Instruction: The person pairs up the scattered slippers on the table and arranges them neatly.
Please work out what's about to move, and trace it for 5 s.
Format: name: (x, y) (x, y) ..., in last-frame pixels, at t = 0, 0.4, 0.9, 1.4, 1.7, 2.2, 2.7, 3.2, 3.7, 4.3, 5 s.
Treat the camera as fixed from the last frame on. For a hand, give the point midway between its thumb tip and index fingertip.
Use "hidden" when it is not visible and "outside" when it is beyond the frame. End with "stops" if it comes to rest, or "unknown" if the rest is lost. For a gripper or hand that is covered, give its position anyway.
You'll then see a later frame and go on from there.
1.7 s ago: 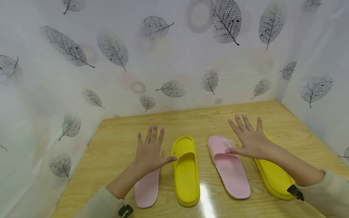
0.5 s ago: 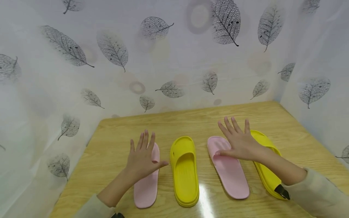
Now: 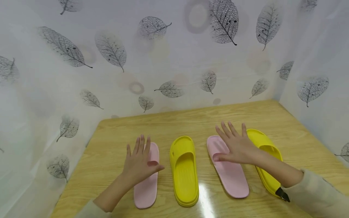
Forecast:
pink slipper: (227, 166) (227, 166) (227, 166) (227, 166) (227, 166) (227, 166) (228, 166) (227, 165) (226, 163) (225, 161) (223, 158)
left hand: (156, 152) (156, 158) (154, 161) (155, 162) (155, 161) (155, 160) (154, 159) (154, 158) (154, 157) stops

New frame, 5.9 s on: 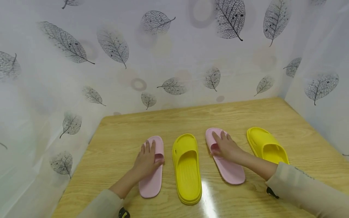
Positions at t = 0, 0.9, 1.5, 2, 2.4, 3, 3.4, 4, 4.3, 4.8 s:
pink slipper: (152, 167) (153, 164) (153, 162) (154, 161) (154, 160) (154, 158) (155, 157) (156, 155) (156, 154) (157, 152)
pink slipper: (225, 155) (224, 154) (223, 152) (222, 151) (221, 150) (220, 149) (219, 148) (218, 145) stops
right hand: (212, 143) (211, 141) (210, 140) (210, 139) (209, 138) (208, 136) (207, 136) (206, 134) stops

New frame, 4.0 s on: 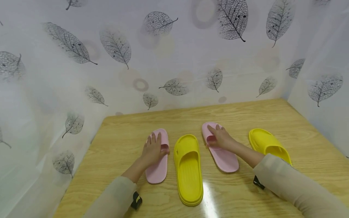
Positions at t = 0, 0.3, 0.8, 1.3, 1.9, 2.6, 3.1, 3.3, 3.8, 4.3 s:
pink slipper: (157, 156) (158, 155) (158, 153) (159, 151) stops
pink slipper: (220, 147) (219, 145) (218, 144) (217, 143) (216, 141) stops
right hand: (208, 135) (207, 134) (206, 133) (206, 132) (205, 131) (205, 130) (206, 131) (205, 133) (206, 141) (213, 152)

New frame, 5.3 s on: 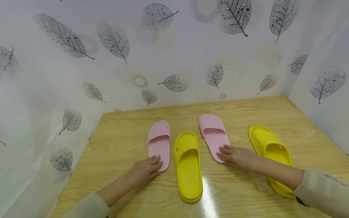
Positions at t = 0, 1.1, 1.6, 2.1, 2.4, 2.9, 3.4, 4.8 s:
pink slipper: (159, 146) (160, 144) (160, 144) (161, 143) (161, 141) (162, 140) (162, 139) (164, 136)
pink slipper: (215, 138) (214, 137) (213, 136) (212, 135) (211, 135) (211, 134) (210, 133) (208, 130)
left hand: (161, 169) (161, 167) (161, 166) (161, 164) (162, 164) (163, 162) (163, 160) (165, 157)
right hand: (220, 160) (220, 158) (219, 158) (218, 156) (217, 156) (216, 153) (215, 152) (214, 149)

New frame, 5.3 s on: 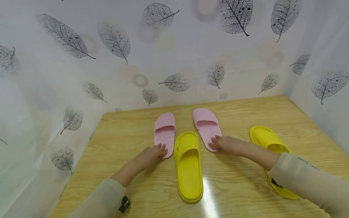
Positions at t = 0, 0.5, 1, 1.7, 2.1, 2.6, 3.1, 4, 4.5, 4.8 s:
pink slipper: (165, 135) (165, 134) (166, 132) (167, 130) (167, 129) (168, 127) (169, 126) (169, 125) stops
pink slipper: (207, 130) (207, 129) (205, 127) (204, 125) (203, 124) (203, 123) (202, 123) (201, 122) (199, 121) (198, 120)
left hand: (165, 155) (166, 154) (166, 151) (167, 149) (167, 148) (168, 146) (169, 144) (170, 142) stops
right hand: (213, 148) (212, 147) (209, 145) (208, 144) (208, 142) (207, 141) (209, 140) (207, 139) (205, 137) (204, 136)

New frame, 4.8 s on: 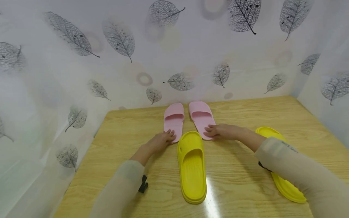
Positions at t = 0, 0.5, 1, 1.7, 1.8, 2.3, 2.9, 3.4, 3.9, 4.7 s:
left hand: (175, 139) (176, 138) (177, 138) (178, 137) (178, 137) (179, 137) (179, 136) (183, 133) (186, 140) (196, 138)
right hand: (208, 136) (207, 135) (204, 136) (202, 136) (202, 136) (201, 136) (200, 137) (198, 134) (201, 138) (218, 133)

